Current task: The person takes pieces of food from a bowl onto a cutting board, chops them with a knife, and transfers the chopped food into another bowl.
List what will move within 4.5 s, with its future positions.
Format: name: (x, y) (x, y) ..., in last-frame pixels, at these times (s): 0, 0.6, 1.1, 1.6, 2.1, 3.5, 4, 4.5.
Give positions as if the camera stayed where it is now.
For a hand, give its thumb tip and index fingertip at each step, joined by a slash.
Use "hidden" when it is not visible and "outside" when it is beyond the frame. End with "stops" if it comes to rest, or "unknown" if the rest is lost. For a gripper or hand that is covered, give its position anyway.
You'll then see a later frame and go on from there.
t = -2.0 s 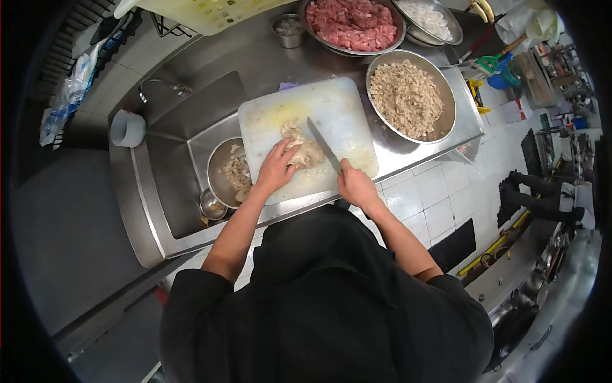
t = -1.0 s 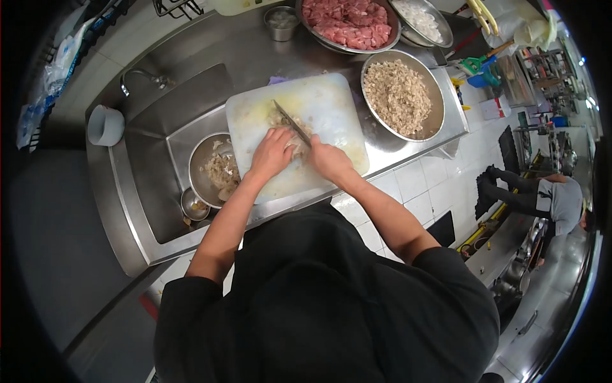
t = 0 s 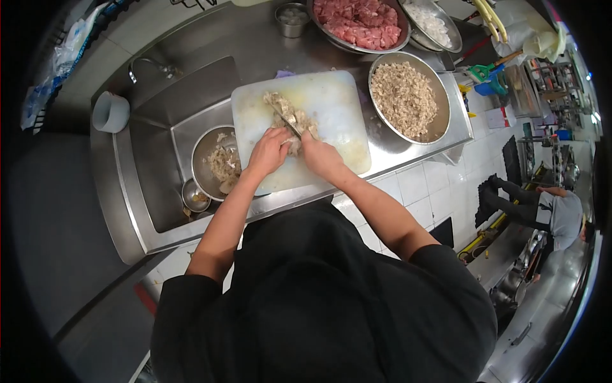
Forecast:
steel cleaver with dark handle: (295, 133) (294, 135) (291, 138) (288, 144) (315, 130) (309, 129) (306, 128) (330, 122)
pile of pale cooked meat pieces: (291, 123) (291, 123) (289, 124) (290, 124) (288, 129) (289, 134) (298, 144) (309, 150)
left hand: (288, 144)/(289, 136) (283, 144)/(283, 138) (277, 146)/(279, 140) (273, 149)/(276, 144) (263, 102)/(271, 93) (271, 154)/(272, 130) (298, 167)/(300, 127) (314, 161)/(310, 131)
right hand: (311, 148)/(310, 143) (313, 150)/(312, 143) (310, 156)/(309, 148) (304, 163)/(302, 156) (324, 152)/(328, 143) (321, 152)/(324, 143) (327, 133)/(321, 130) (345, 131)/(346, 126)

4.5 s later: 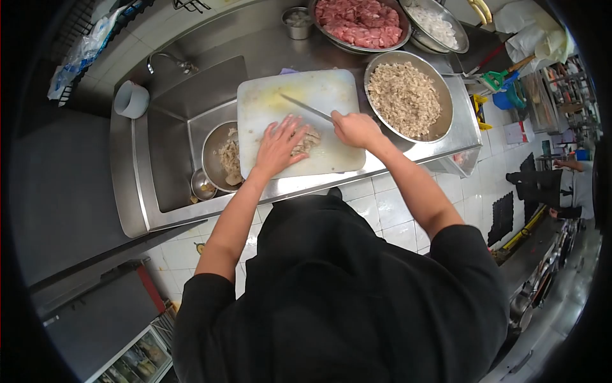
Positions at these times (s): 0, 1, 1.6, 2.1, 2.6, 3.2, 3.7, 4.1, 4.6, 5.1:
steel cleaver with dark handle: (323, 116) (322, 127) (321, 123) (311, 136) (309, 155) (314, 155) (312, 149) (306, 140) (305, 137) (310, 130)
pile of pale cooked meat pieces: (301, 142) (290, 149) (291, 148) (296, 143) (298, 143) (298, 142) (297, 143) (299, 142) (301, 137) (293, 140)
left hand: (307, 153)/(303, 123) (305, 141)/(313, 135) (302, 143)/(310, 134) (297, 151)/(304, 140) (298, 148)/(304, 138) (300, 146)/(305, 134) (296, 143)/(303, 132) (294, 144)/(300, 135) stops
right hand: (337, 125)/(339, 121) (321, 143)/(327, 138) (319, 138)/(326, 135) (310, 158)/(317, 152) (308, 168)/(315, 161) (316, 174)/(321, 168) (314, 164)/(318, 157) (309, 156)/(313, 149) (305, 156)/(308, 149) (313, 145)/(316, 139)

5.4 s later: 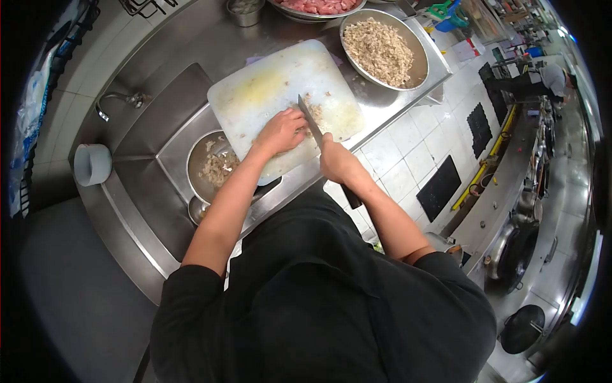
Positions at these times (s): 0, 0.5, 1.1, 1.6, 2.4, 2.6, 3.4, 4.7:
steel cleaver with dark handle: (319, 140) (308, 112) (303, 130) (298, 113) (305, 139) (293, 121) (302, 142) (307, 133)
pile of pale cooked meat pieces: (306, 123) (305, 127) (302, 120) (294, 128) (300, 120) stops
left hand: (302, 133)/(305, 126) (303, 133)/(302, 130) (292, 133)/(293, 124) (289, 129)/(287, 122) (287, 131)/(288, 126) (287, 130)/(288, 126) (284, 134)/(284, 128) (283, 141)/(282, 134)
right hand: (327, 154)/(328, 146) (310, 127)/(315, 121) (314, 153)/(315, 144) (307, 126)/(309, 117) (316, 154)/(315, 145) (306, 134)/(305, 127) (315, 161)/(315, 153) (318, 148)/(318, 142)

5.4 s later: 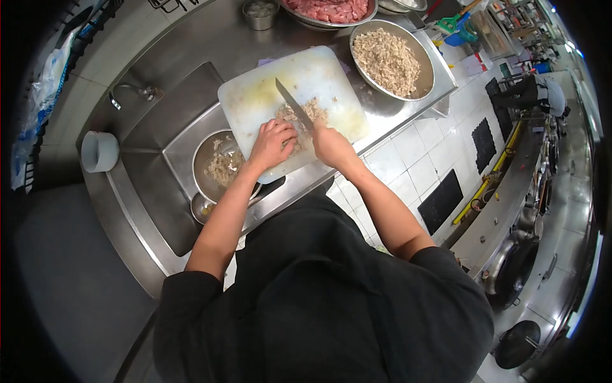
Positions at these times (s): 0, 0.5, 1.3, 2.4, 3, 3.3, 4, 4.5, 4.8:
steel cleaver with dark handle: (306, 121) (300, 132) (299, 142) (288, 144) (280, 126) (283, 148) (295, 125) (295, 128) (283, 129)
left hand: (292, 142)/(295, 135) (291, 142)/(293, 135) (283, 140)/(284, 132) (276, 145)/(277, 137) (271, 143)/(271, 134) (269, 148)/(270, 139) (268, 155)/(266, 142) (279, 143)/(280, 134) (279, 144)/(282, 135)
right hand: (319, 137)/(319, 132) (313, 145)/(310, 138) (307, 152)/(305, 145) (299, 159)/(299, 151) (293, 140)/(294, 132) (296, 166)/(296, 156) (302, 138)/(308, 134) (308, 145)/(310, 140) (299, 147)/(298, 139)

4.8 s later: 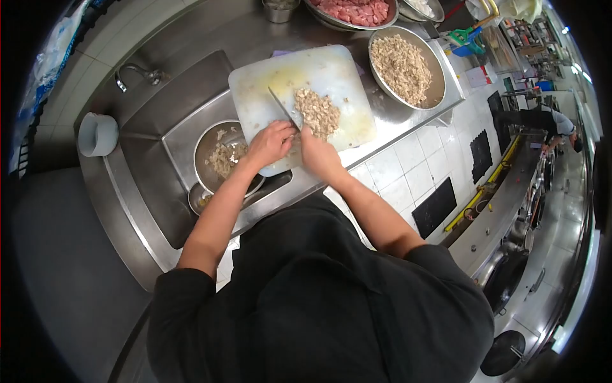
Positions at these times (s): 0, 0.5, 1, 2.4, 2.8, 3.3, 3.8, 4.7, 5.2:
steel cleaver with dark handle: (295, 126) (298, 133) (293, 115) (283, 119) (279, 131) (281, 137) (283, 142) (270, 118) (267, 126)
left hand: (290, 141)/(294, 133) (288, 141)/(292, 133) (286, 143)/(287, 134) (280, 145)/(283, 139) (274, 144)/(276, 139) (271, 145)/(275, 141) (266, 145)/(267, 138) (261, 141)/(265, 138) (261, 143)/(264, 138)
right hand: (310, 146)/(309, 138) (307, 150)/(309, 141) (302, 132)/(306, 126) (296, 138)/(296, 127) (293, 155)/(293, 143) (292, 154)/(291, 145) (295, 158)/(296, 145) (279, 134)/(281, 124) (279, 139)/(279, 129)

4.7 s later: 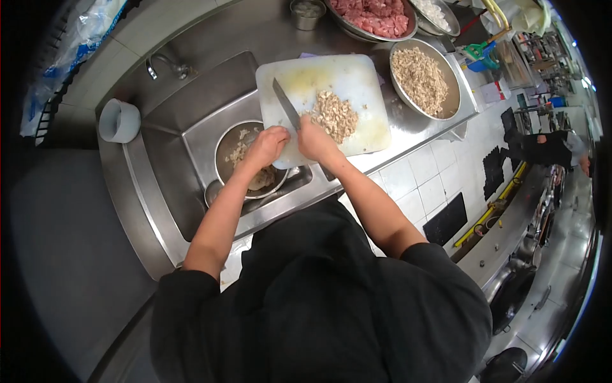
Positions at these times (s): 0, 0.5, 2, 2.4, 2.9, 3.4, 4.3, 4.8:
steel cleaver with dark handle: (295, 119) (291, 126) (345, 149) (387, 126) (383, 150) (426, 119) (479, 134) (463, 145)
pile of pale cooked meat pieces: (333, 117) (333, 117) (333, 117) (332, 128) (330, 127) (366, 72) hidden hidden
left hand: (285, 140)/(289, 137) (285, 141)/(288, 138) (284, 154)/(273, 150) (348, 104)/(335, 91) (385, 131)/(369, 113) (431, 83)/(427, 68) (440, 77)/(436, 68) (431, 72)/(427, 66)
right hand: (303, 134)/(305, 125) (302, 140)/(302, 130) (358, 162)/(355, 155) (399, 143)/(398, 136) (385, 156)/(384, 158) (427, 125)/(421, 123) (477, 141)/(474, 138) (462, 148)/(459, 147)

